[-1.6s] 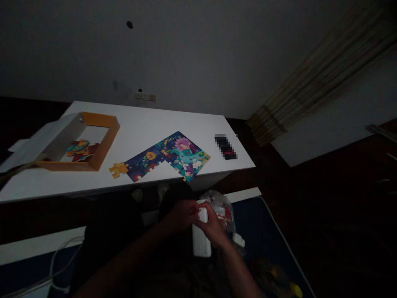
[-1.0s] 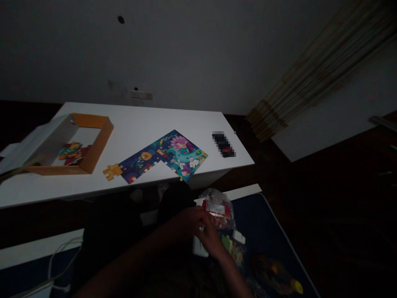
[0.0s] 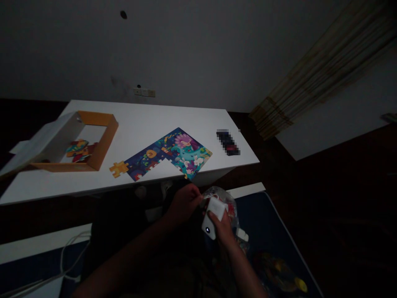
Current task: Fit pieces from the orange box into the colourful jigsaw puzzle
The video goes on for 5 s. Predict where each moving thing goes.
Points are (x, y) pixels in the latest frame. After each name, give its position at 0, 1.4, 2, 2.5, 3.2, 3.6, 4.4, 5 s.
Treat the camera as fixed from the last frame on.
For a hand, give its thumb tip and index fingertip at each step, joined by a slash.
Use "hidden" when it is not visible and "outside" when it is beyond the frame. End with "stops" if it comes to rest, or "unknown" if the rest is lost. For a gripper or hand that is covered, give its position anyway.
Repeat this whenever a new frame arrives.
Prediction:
white power bank: (213, 217) (222, 211) (239, 191) (239, 190) (240, 190) (242, 189) (238, 155) (232, 151)
black smartphone: (228, 142) (229, 143) (233, 151) (236, 156) (235, 157) (235, 156) (235, 135) (241, 133)
left hand: (201, 198)/(199, 198) (225, 151)/(238, 151) (220, 154)/(239, 154) (225, 158)/(243, 161) (224, 161)/(241, 163) (224, 160)/(241, 161) (225, 141)/(240, 134) (237, 145)/(237, 136)
right hand: (212, 209)/(211, 200) (227, 194)/(223, 202) (240, 170)/(240, 180) (240, 169)/(241, 179) (241, 170)/(242, 179) (240, 169)/(240, 175) (234, 147)/(237, 142) (238, 143)/(241, 138)

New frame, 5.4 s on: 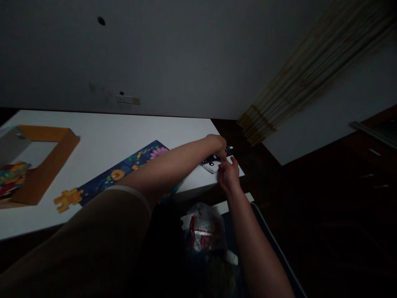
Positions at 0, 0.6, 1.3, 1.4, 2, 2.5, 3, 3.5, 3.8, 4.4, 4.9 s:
white power bank: (212, 164) (209, 166) (220, 169) (219, 168) (209, 153) (204, 156) stops
black smartphone: (221, 154) (225, 163) (228, 164) (227, 164) (215, 152) (212, 155) stops
orange box with white lid: (29, 166) (29, 166) (29, 166) (29, 166) (29, 166) (29, 166) (29, 166) (39, 167) (76, 168) (77, 163) (77, 163)
colourful jigsaw puzzle: (154, 154) (154, 154) (154, 154) (154, 154) (154, 154) (154, 154) (154, 154) (154, 154) (154, 154) (159, 170) (161, 173)
yellow jigsaw piece: (69, 199) (69, 199) (69, 199) (69, 199) (69, 199) (74, 197) (43, 210) (6, 175) (6, 175) hidden hidden
small jigsaw piece: hidden hidden hidden hidden hidden hidden hidden (110, 203) (107, 177) hidden hidden
left hand: (223, 162)/(220, 155) (214, 171)/(222, 164) (218, 162)/(230, 163) (216, 159)/(232, 158) (134, 163)/(154, 151) (62, 226)/(77, 203) (9, 240)/(40, 216) (28, 198)/(31, 187) (78, 198)/(75, 191) (105, 219)/(119, 208) (59, 179)/(68, 166)
right hand: (222, 164)/(229, 154) (227, 177)/(236, 175) (220, 173)/(240, 157) (218, 172)/(239, 159) (207, 162)/(230, 156) (155, 184)/(159, 168) (101, 217)/(89, 204) (114, 208)/(107, 201) (100, 179)/(107, 176) (124, 214)/(119, 196) (140, 205)/(128, 196)

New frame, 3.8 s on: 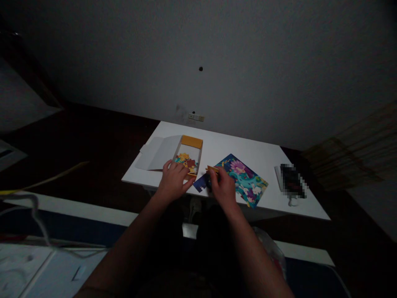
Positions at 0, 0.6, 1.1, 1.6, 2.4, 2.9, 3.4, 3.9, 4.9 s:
strip of yellow-backed jigsaw pieces: hidden hidden (217, 192) (214, 164) (195, 162) (193, 163) hidden hidden hidden
left hand: (193, 177)/(190, 173) (200, 198)/(208, 194) (192, 163)/(196, 156) (207, 197)/(216, 192) (208, 195)/(212, 191) (214, 200)/(217, 188) (219, 199)/(220, 197) (217, 173)/(220, 172) (206, 190)/(210, 191)
right hand: (210, 170)/(208, 169) (213, 200)/(212, 186) (223, 199)/(216, 189) (220, 166)/(219, 166) (197, 161)/(196, 162) (206, 151)/(203, 143) (229, 206)/(226, 194) (236, 196)/(231, 190) (220, 176)/(216, 170)

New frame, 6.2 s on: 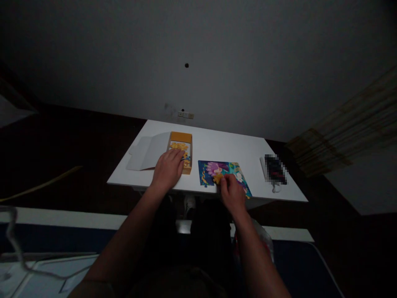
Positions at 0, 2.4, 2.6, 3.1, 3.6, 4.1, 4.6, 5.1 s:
colourful jigsaw puzzle: (223, 174) (231, 180) (232, 180) (229, 179) (228, 179) (230, 178) (228, 174) (235, 174)
yellow-backed jigsaw piece: hidden hidden hidden hidden hidden hidden (214, 179) (203, 154)
left hand: (181, 162)/(184, 153) (207, 193)/(213, 189) (208, 194)/(213, 188) (205, 184)/(212, 179) (187, 160)/(194, 154) (201, 188)/(208, 182) (204, 190)/(207, 182) (203, 193)/(207, 185)
right hand: (223, 178)/(221, 179) (193, 159)/(187, 152) (214, 178)/(207, 169) (215, 191)/(209, 184) (214, 193)/(210, 184) (211, 193)/(209, 184) (217, 182)/(213, 180) (207, 153)/(204, 151)

